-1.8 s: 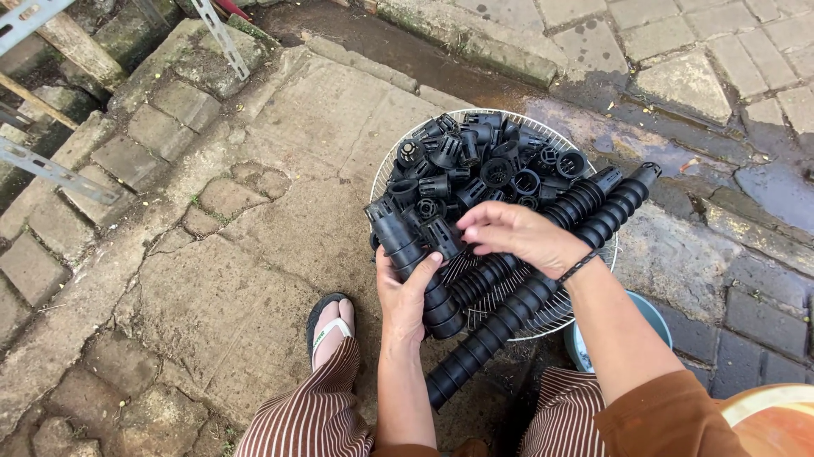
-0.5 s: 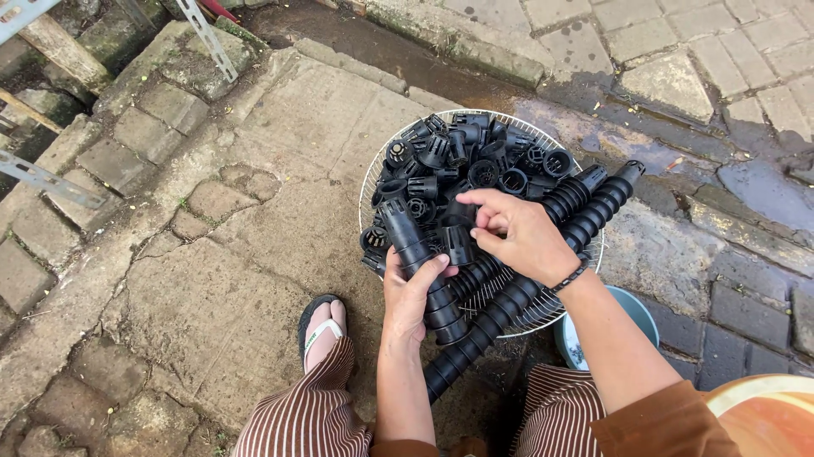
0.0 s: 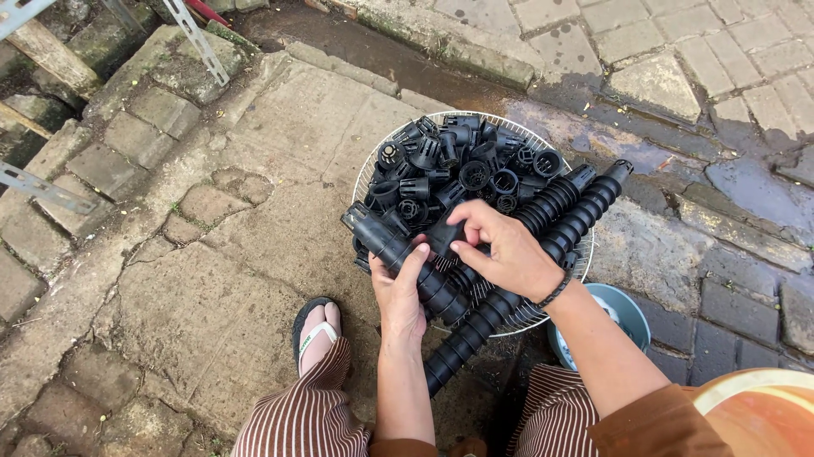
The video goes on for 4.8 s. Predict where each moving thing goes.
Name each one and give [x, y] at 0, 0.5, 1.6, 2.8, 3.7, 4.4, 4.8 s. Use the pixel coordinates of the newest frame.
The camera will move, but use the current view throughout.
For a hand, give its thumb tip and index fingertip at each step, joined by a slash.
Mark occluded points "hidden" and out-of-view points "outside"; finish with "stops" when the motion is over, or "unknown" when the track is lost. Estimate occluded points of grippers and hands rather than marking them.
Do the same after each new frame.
long stack of black net pots: [404, 261] [405, 260] [387, 267] [407, 270] [377, 246] [387, 236] [391, 248]
short stack of black net pots: [443, 239] [438, 229] [420, 235] [449, 260] [427, 247] [435, 228] [446, 238]
black slotted net pot: hidden hidden [454, 209] [475, 250] [443, 248] [445, 225] [455, 236]
left hand: [424, 249]/[397, 234] [430, 247]/[395, 233] [410, 251]/[382, 238] [439, 277]/[409, 232] [407, 257]/[380, 211] [418, 235]/[393, 202] [426, 249]/[399, 216]
right hand: [458, 250]/[453, 221] [453, 245]/[449, 208] [468, 213]/[463, 189] [474, 264]/[453, 237] [487, 209]/[482, 194] [456, 219]/[450, 207] [509, 253]/[503, 223]

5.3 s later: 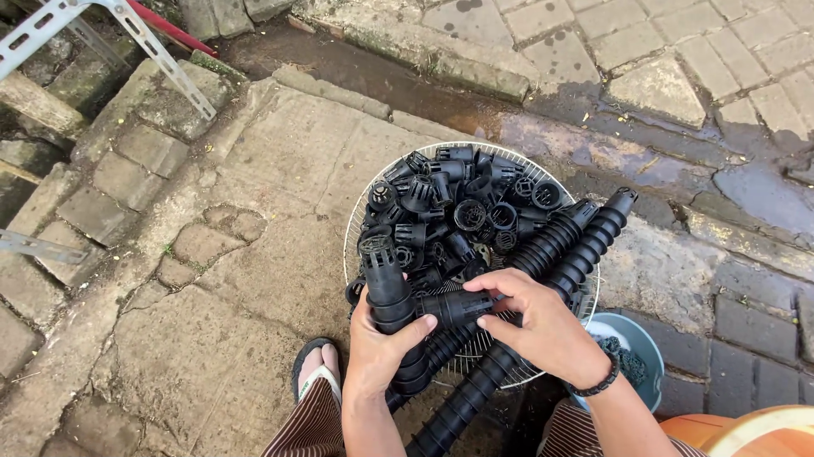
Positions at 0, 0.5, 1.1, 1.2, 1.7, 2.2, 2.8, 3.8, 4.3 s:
long stack of black net pots: [394, 315] [393, 315] [392, 319] [388, 318] [353, 323] [353, 322] [361, 315] [354, 312] [333, 316]
short stack of black net pots: [445, 310] [441, 309] [437, 298] [433, 300] [406, 295] [406, 299] [413, 291] [411, 289] [394, 292]
black slotted net pot: [468, 305] [464, 305] [458, 291] [453, 293] [420, 289] [421, 290] [425, 283] hidden hidden
black slotted net pot: hidden hidden hidden hidden hidden hidden [459, 264] [439, 275] [424, 279]
left hand: [433, 322]/[405, 280] [431, 323]/[403, 282] [421, 326]/[404, 279] [417, 318]/[396, 278] [384, 317]/[360, 283] [384, 320]/[360, 287] [392, 312]/[368, 280] [381, 312]/[357, 274] [363, 320]/[334, 276]
right hand: [481, 323]/[467, 288] [481, 317]/[461, 276] [474, 295]/[476, 272] [472, 296]/[473, 275] [444, 297]/[442, 284] [426, 320]/[426, 301] [483, 263]/[473, 246] [492, 244]/[480, 235] [394, 343]/[393, 338]

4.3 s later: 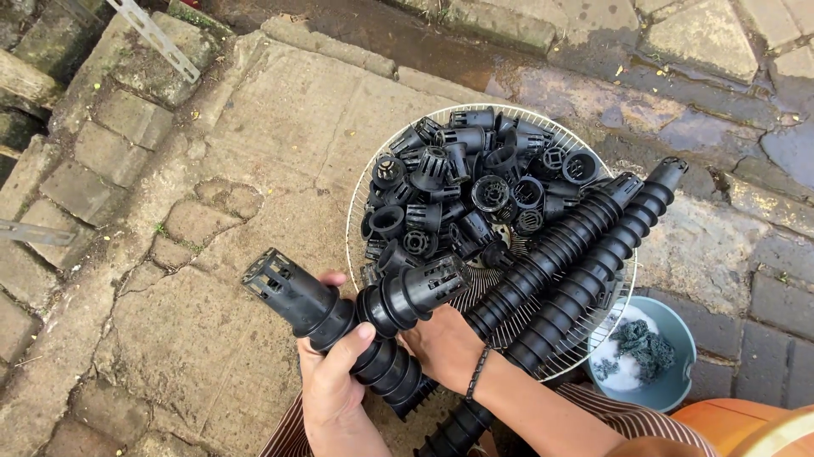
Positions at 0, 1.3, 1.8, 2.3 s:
long stack of black net pots: [334, 326] [364, 316] [352, 318] [333, 317]
short stack of black net pots: [404, 296] [431, 285] [428, 281] [402, 274]
black slotted net pot: hidden [473, 265] [459, 264] [432, 252]
left hand: [369, 331]/[335, 277] [400, 317]/[371, 274] [389, 316]/[358, 274] [371, 312]/[334, 274]
right hand: [404, 341]/[403, 335] [494, 267]/[490, 244] [520, 230]/[511, 213] [444, 279]/[441, 262]

